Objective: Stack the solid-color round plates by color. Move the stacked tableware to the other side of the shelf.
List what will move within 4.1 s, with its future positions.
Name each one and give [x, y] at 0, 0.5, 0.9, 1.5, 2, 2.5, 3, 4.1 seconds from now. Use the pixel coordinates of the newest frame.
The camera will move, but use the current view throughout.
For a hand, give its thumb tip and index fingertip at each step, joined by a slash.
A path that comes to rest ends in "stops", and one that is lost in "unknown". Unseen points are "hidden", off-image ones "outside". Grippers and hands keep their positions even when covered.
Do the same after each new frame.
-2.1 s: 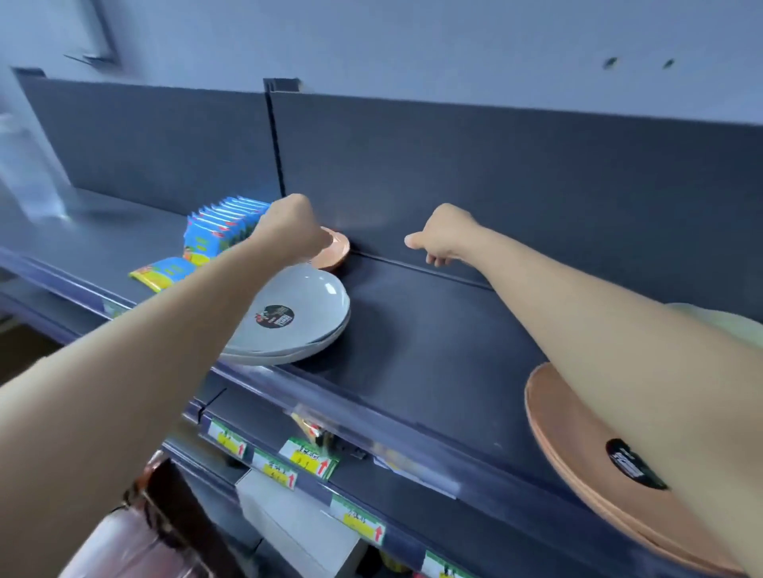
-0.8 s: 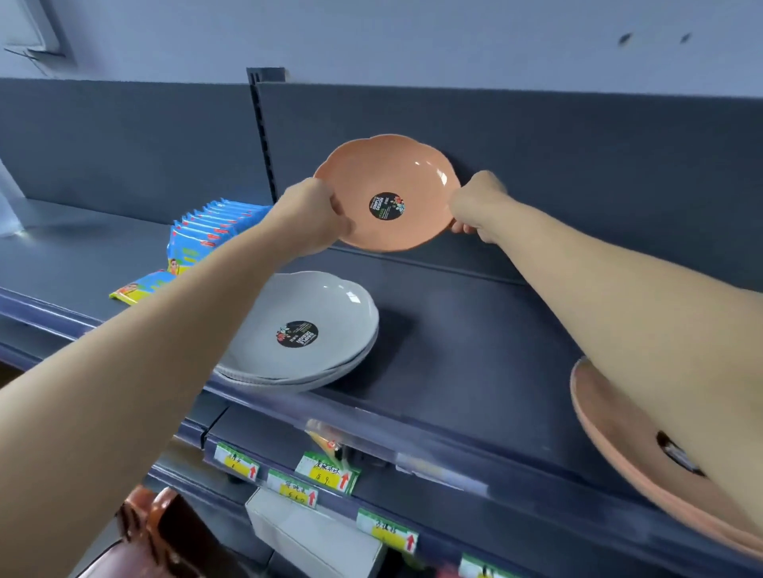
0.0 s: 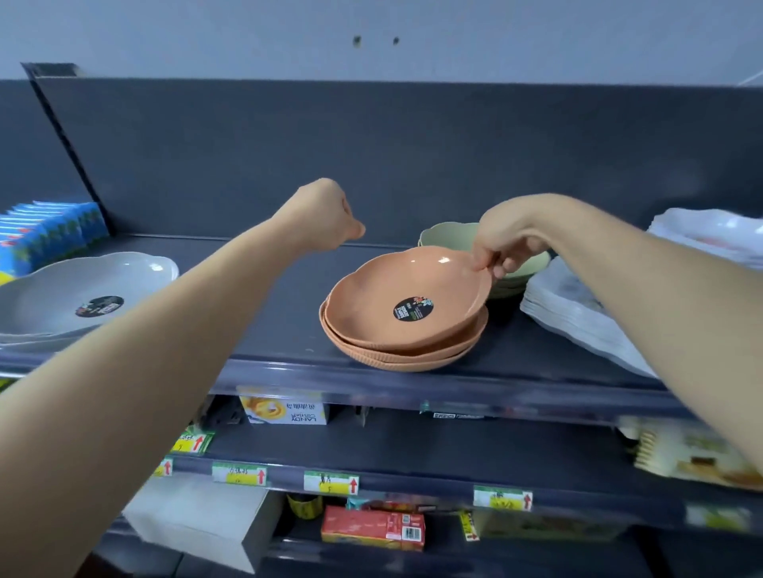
orange round plate: [408, 298] [389, 307] [338, 291] [320, 274] [320, 274] [320, 274] [320, 274] hidden
stack of orange round plates: [403, 352] [392, 354] [337, 333] [317, 287] [317, 287] [317, 287] [317, 287] hidden
stack of square floral plates: [584, 312] [584, 312] [584, 312] [584, 312] [584, 312] [655, 299] [669, 305] hidden
left hand: [354, 227]/[350, 224] [352, 270]/[341, 266] [343, 257]/[334, 258] [502, 258]/[495, 255] [530, 269]/[532, 285] [572, 290]/[576, 299] [564, 287]/[580, 289] outside
right hand: [481, 264]/[481, 274] [460, 290]/[472, 303] [408, 271]/[414, 282] [610, 251]/[619, 270] [694, 323]/[692, 323] [692, 328]/[690, 332] [691, 328]/[684, 330] unknown

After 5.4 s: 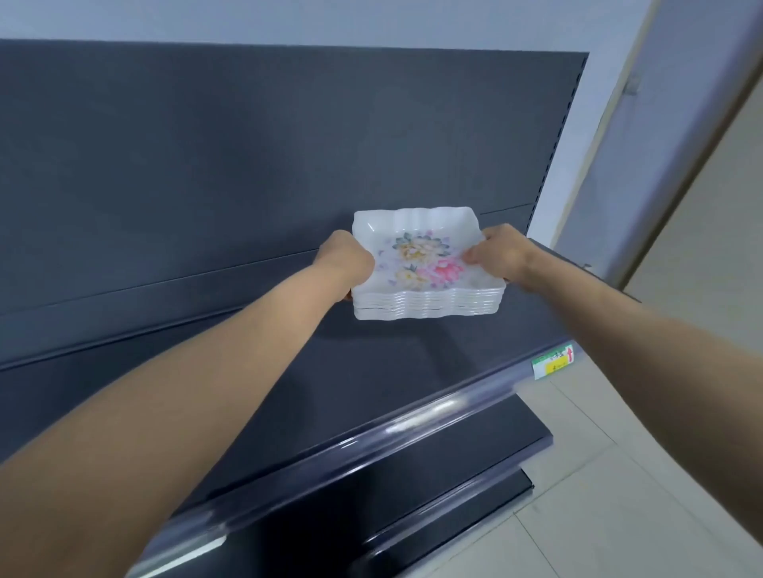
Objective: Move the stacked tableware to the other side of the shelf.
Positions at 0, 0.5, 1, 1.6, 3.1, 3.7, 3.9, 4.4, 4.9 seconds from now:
stack of square floral plates: [426, 263] [434, 271] [431, 283] [435, 278] hidden hidden hidden hidden hidden
left hand: [358, 264]/[362, 264] [387, 282]/[396, 280] [395, 291]/[391, 296] [396, 286]/[402, 288] unknown
right hand: [469, 258]/[465, 263] [463, 263]/[458, 267] [462, 270]/[454, 279] [463, 259]/[469, 264] unknown

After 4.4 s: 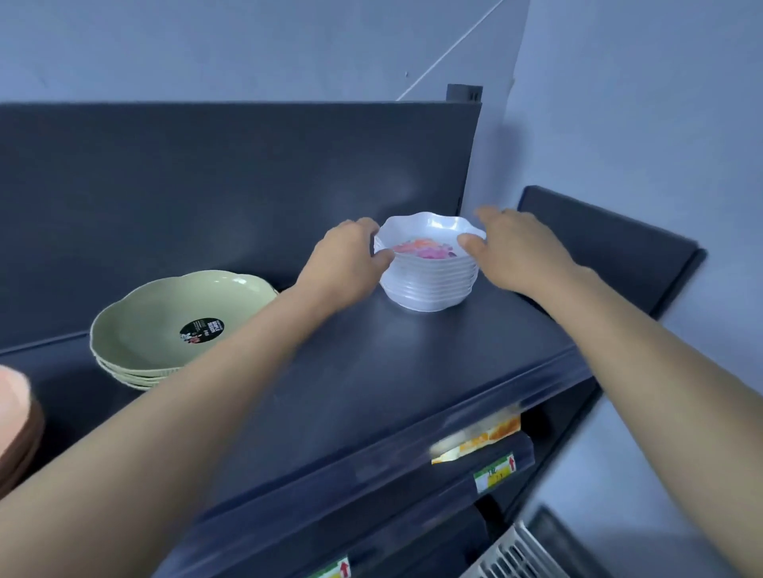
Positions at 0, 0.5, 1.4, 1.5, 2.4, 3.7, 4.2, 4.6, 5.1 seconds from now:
stack of scalloped white floral dishes: [428, 261] [429, 259] [446, 241] [453, 258] hidden hidden hidden hidden hidden
left hand: [392, 248]/[378, 236] [406, 248]/[405, 256] [400, 238]/[419, 229] [405, 255]/[423, 244] unknown
right hand: [464, 231]/[479, 217] [454, 250]/[455, 254] [497, 248]/[484, 239] [509, 266]/[495, 254] unknown

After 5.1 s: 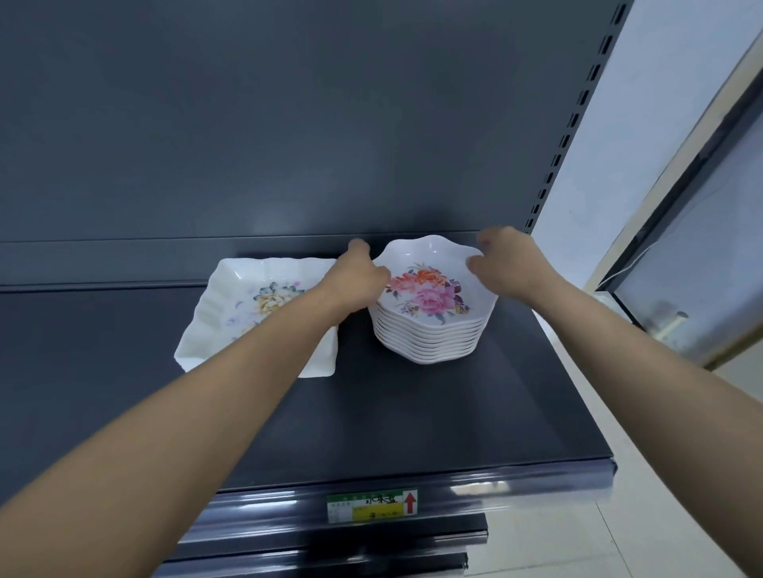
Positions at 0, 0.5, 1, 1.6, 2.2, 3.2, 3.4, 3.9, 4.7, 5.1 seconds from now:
left hand: [385, 268]/[369, 248] [120, 212]/[120, 177] unknown
right hand: [482, 260]/[483, 268] [203, 224]/[227, 187] unknown

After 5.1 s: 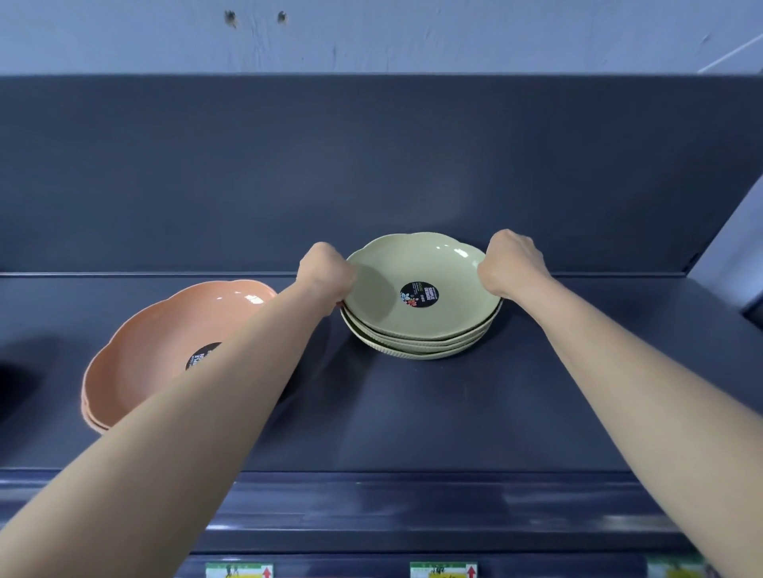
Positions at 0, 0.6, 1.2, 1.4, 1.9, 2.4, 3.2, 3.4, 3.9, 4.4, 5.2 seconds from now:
stack of green round plates: [420, 294] [419, 300] [435, 298] [486, 347] hidden hidden hidden hidden hidden hidden hidden
left hand: [333, 284]/[336, 278] [365, 303]/[380, 306] [372, 284]/[371, 272] [414, 322]/[411, 301] outside unknown
right hand: [509, 269]/[500, 266] [497, 283]/[486, 288] [549, 301]/[530, 306] [642, 374]/[615, 365] unknown

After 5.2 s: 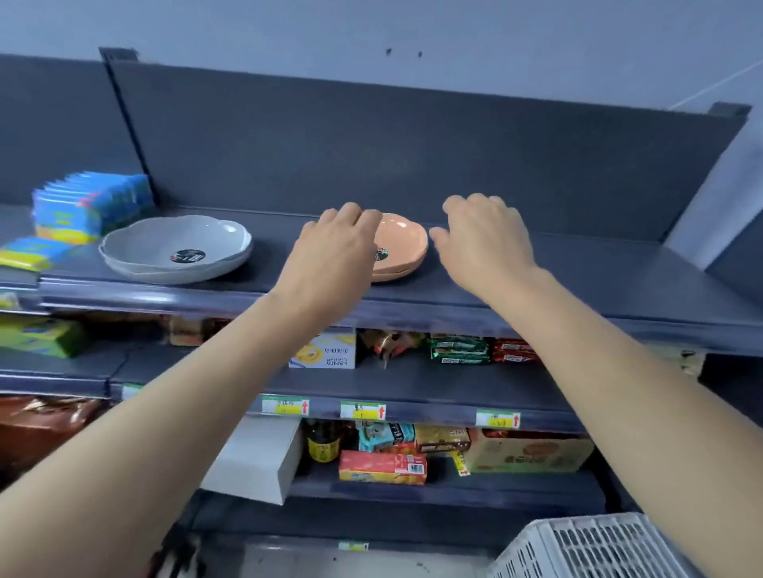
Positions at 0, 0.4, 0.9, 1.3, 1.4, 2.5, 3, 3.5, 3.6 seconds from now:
orange round plate: [387, 244] [387, 244] [375, 243] [371, 239] [371, 238] [334, 198] [253, 193] [249, 183] [259, 179]
stack of orange round plates: [391, 274] [391, 274] [380, 281] [374, 279] [374, 278] [335, 236] [259, 233] [253, 223] [261, 220]
stack of gray round plates: [176, 249] [176, 249] [176, 249] [176, 249] [176, 249] [176, 249] [184, 253] [181, 243] [184, 231]
left hand: [370, 233]/[372, 210] [343, 219]/[342, 212] [314, 242]/[316, 245] [311, 238]/[314, 245] [311, 238]/[313, 245] [253, 199]/[245, 202] [120, 253]/[102, 252] [121, 247]/[128, 241] [125, 236]/[138, 237]
right hand: [449, 222]/[453, 217] [424, 218]/[432, 222] [429, 231]/[422, 237] [430, 229]/[422, 234] [430, 230]/[424, 233] [382, 215]/[372, 214] [305, 211]/[298, 205] [299, 203]/[292, 198] [309, 202]/[302, 196]

